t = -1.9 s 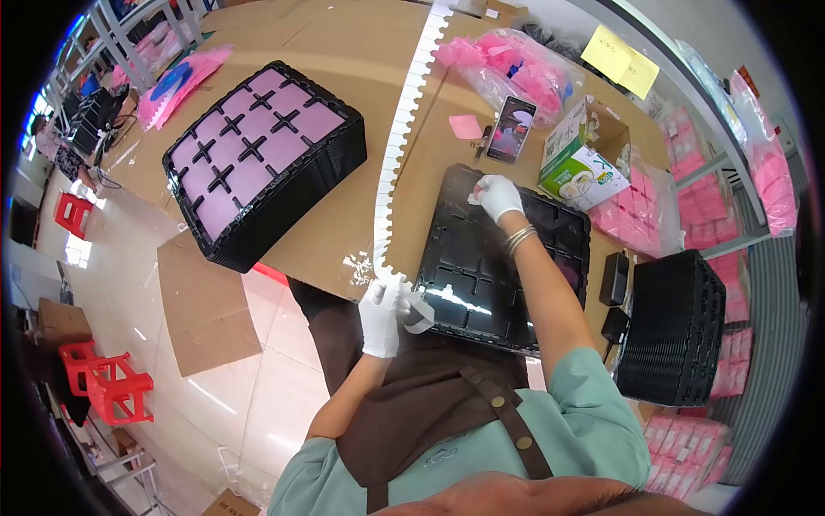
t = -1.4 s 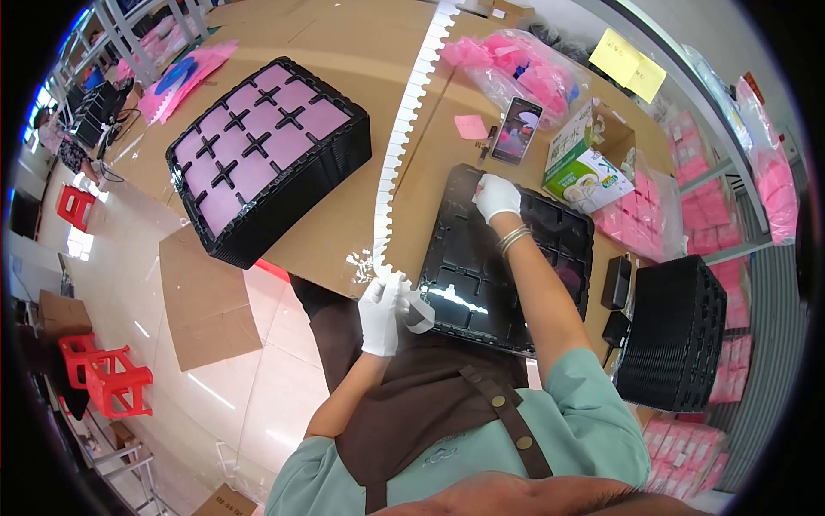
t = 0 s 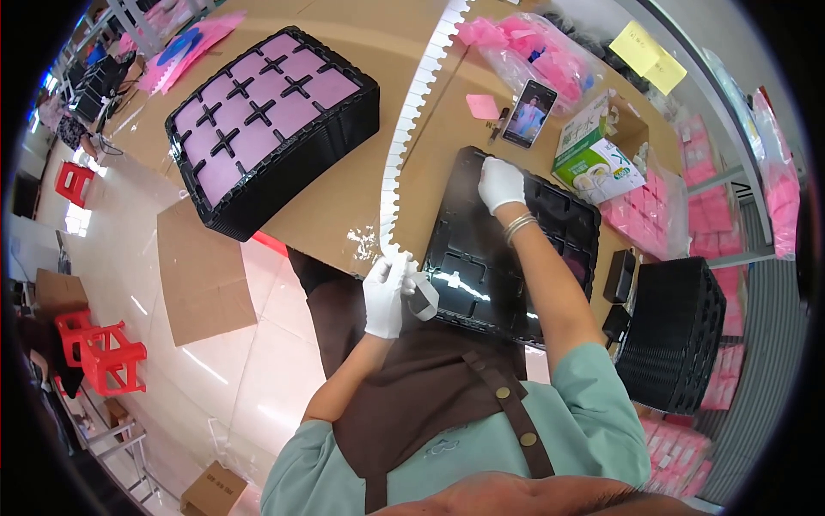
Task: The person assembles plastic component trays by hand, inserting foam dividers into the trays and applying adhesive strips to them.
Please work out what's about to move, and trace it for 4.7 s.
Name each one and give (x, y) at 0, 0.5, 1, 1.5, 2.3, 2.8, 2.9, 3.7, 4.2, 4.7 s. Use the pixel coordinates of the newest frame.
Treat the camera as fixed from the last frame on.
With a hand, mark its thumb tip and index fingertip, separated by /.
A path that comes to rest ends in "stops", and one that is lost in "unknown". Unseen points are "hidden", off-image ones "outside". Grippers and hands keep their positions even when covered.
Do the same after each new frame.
long white strip of adhesive tabs: (402, 134) (394, 139) (390, 147) (389, 144) (399, 114) (407, 111) (406, 103) (449, 74) stops
pink foam divider sheet: hidden hidden hidden hidden hidden hidden hidden (650, 205) (632, 224) (532, 242)
small white backing paper scraps: hidden (457, 278) (455, 285) (463, 279) (618, 137) hidden hidden hidden hidden hidden
left hand: (400, 257)/(408, 258) (402, 256)/(411, 256) (399, 262)/(407, 261) (397, 261)/(404, 261) (383, 260)/(391, 263) (392, 255)/(399, 254) (378, 255)/(385, 254) (468, 225)/(466, 206) (597, 206)/(604, 219) (477, 225)/(470, 204)
right hand: (488, 175)/(488, 177) (469, 274)/(467, 273) (459, 280)/(458, 276) (475, 267)/(471, 267) (618, 141)/(615, 137) (601, 167)/(596, 157) (617, 183)/(615, 173) (639, 208)/(641, 206) (645, 261)/(646, 248) (575, 256)/(570, 248)

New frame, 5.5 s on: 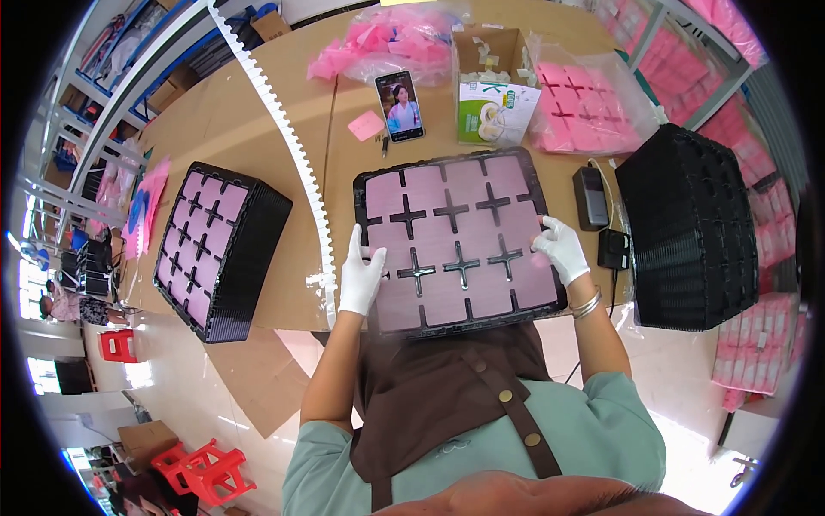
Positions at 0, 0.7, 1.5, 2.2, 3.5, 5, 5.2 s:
long white strip of adhesive tabs: (295, 148) (295, 148) (295, 148) (295, 148) (301, 148) (267, 178) (290, 167)
black plastic tray: (456, 241) (456, 241) (456, 241) (443, 237) (201, 244) stops
pink foam divider sheet: (456, 241) (455, 241) (455, 241) (441, 239) (200, 243) stops
left hand: (383, 254)/(358, 226) (447, 216)/(431, 187) (415, 349)/(408, 317) (377, 321)/(359, 308) (337, 241)/(322, 238) (313, 262)/(316, 249) (317, 258)/(336, 242)
right hand: (533, 238)/(536, 220) (495, 172)/(493, 165) (527, 296)/(524, 295) (572, 239)/(570, 244) (441, 287)/(437, 283) (359, 285)/(362, 282) (375, 285)/(377, 284)

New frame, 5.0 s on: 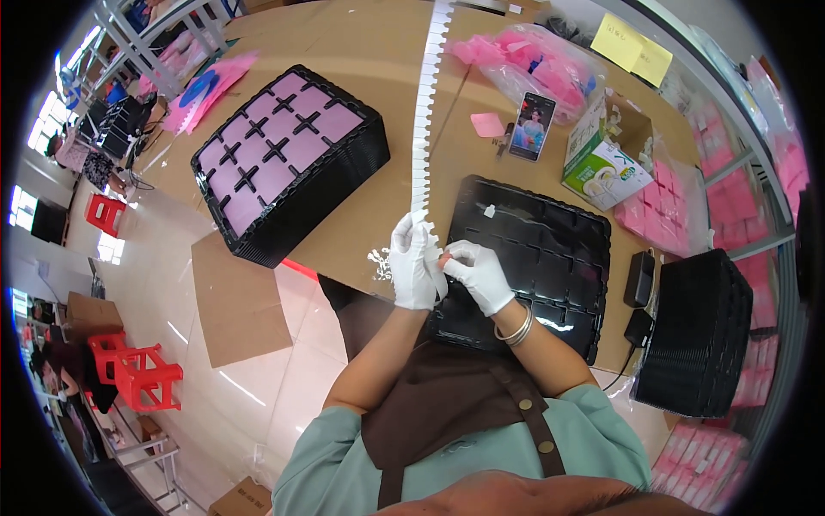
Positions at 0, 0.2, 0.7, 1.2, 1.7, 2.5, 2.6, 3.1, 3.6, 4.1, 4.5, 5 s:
long white strip of adhesive tabs: (423, 123) (447, 126) (396, 150) (421, 135) (426, 123) (460, 134) (459, 137) (462, 137) (450, 131) (445, 137) (445, 141) (445, 145)
small white adhesive tab: hidden (452, 265) (460, 319) (462, 309) stops
small white adhesive tab: hidden hidden hidden (461, 247) (585, 239) (592, 241) stops
small white adhesive tab: hidden hidden hidden hidden hidden (474, 278) (483, 288) (573, 331) (585, 313) (568, 332) stops
left hand: (415, 224)/(415, 213) (416, 222)/(439, 216) (401, 224)/(412, 226) (436, 241)/(444, 244) (440, 234)/(449, 236) (463, 250)/(465, 257) (453, 249)/(456, 253) (448, 248)/(451, 251) (436, 247)/(436, 251) (433, 250)/(433, 252) (433, 254)/(434, 254) (425, 255)/(428, 258)
right hand: (442, 266)/(443, 265) (455, 273)/(456, 273) (465, 314)/(468, 310) (462, 252)/(465, 248) (581, 241)/(590, 239) (477, 285)/(479, 283) (497, 289)/(502, 289) (579, 324)/(587, 323) (590, 317)/(591, 318) (574, 328)/(579, 326) stops

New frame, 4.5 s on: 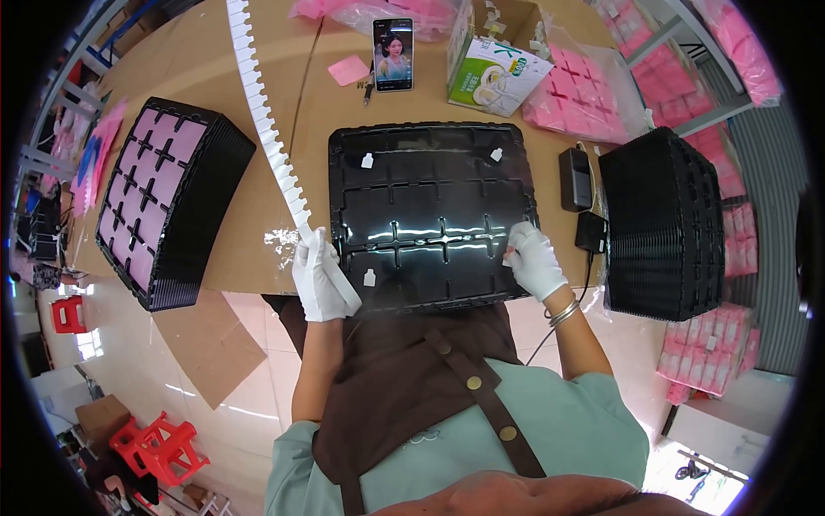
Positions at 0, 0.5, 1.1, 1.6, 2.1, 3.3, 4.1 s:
long white strip of adhesive tabs: (260, 119) (257, 121) (260, 116) (271, 115) (277, 113) (294, 120) (298, 126)
small white adhesive tab: (507, 261) (508, 260) (521, 204) hidden hidden hidden hidden
left hand: (317, 233)/(322, 231) (309, 237)/(315, 239) (309, 234)/(313, 241) (324, 240)/(326, 256) (329, 237)/(331, 249) (333, 234)/(337, 237) (336, 234)/(340, 238)
right hand: (511, 255)/(516, 251) (513, 255)/(513, 248) (526, 199)/(523, 196) (505, 153)/(506, 150) (503, 152)/(506, 152) (378, 161)/(376, 158) (391, 152)/(391, 145)

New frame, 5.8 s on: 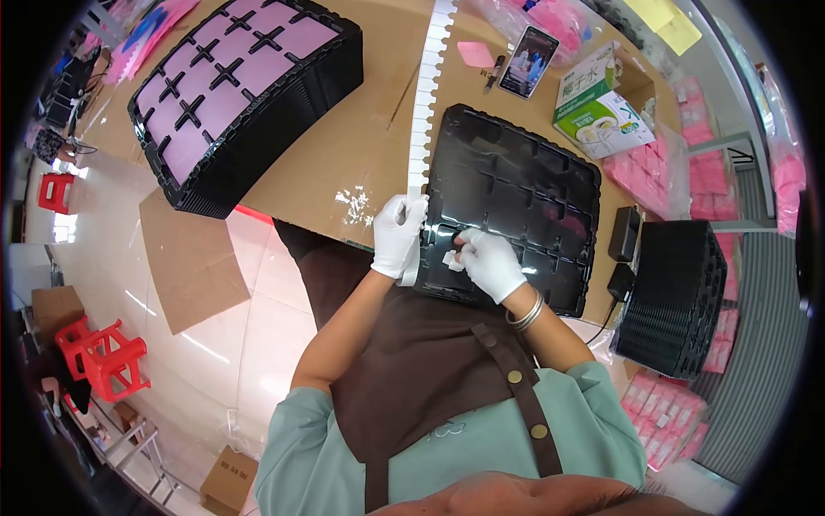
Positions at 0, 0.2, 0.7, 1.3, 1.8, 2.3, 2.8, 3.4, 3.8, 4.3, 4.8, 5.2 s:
long white strip of adhesive tabs: (424, 101) (423, 102) (423, 102) (417, 83) (401, 30) (428, 41) stops
pink foam divider sheet: hidden hidden hidden hidden (645, 157) (645, 161) (620, 206) (526, 202) (508, 203) (516, 215) stops
small white adhesive tab: (452, 263) (453, 277) (450, 263) (634, 104) hidden hidden hidden hidden hidden hidden hidden hidden
left hand: (423, 203)/(425, 205) (423, 204)/(424, 207) (423, 204)/(424, 208) (415, 204)/(417, 208) (372, 191)/(374, 191) (434, 189)/(427, 170) (581, 200)/(590, 213) (507, 229)/(503, 177) (439, 197)/(414, 176) (430, 255)/(411, 201) (428, 256)/(416, 214) (451, 220)/(444, 184)
right hand: (464, 256)/(459, 251) (462, 266)/(454, 265) (458, 256)/(456, 255) (636, 114)/(635, 107) (622, 158)/(626, 160) (636, 169)/(639, 167) (595, 264)/(602, 259) (575, 249)/(580, 234) (573, 269)/(575, 255) (580, 285)/(580, 272) (576, 286)/(577, 274) (597, 252)/(597, 242)

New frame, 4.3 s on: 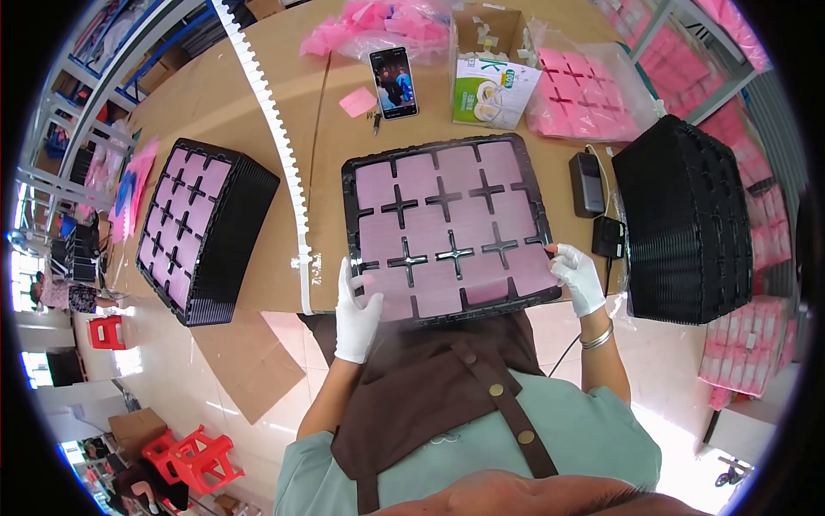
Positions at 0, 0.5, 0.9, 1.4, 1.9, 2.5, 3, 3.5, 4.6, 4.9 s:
black plastic tray: (449, 228) (449, 228) (449, 228) (449, 228) (449, 228) (452, 231) (456, 228) (457, 227) (179, 223) (195, 216)
pink foam divider sheet: (449, 228) (448, 230) (448, 230) (448, 230) (448, 230) (452, 230) (456, 228) (457, 227) (177, 221) (194, 215)
left hand: (378, 299)/(344, 261) (377, 300)/(352, 270) (376, 264)/(354, 238) (402, 203)/(378, 174) (408, 344)/(396, 307) (373, 292)/(357, 281) (384, 285)/(363, 270) (397, 208)/(380, 185) (166, 306)/(151, 299) (175, 288)/(170, 283)
right hand: (551, 265)/(549, 250) (551, 266)/(551, 252) (553, 222)/(553, 211) (500, 152)/(497, 150) (524, 275)/(523, 278) (556, 236)/(558, 244) (561, 228)/(565, 236) (560, 230)/(561, 235) (496, 240)/(488, 235) (468, 265)/(462, 260)

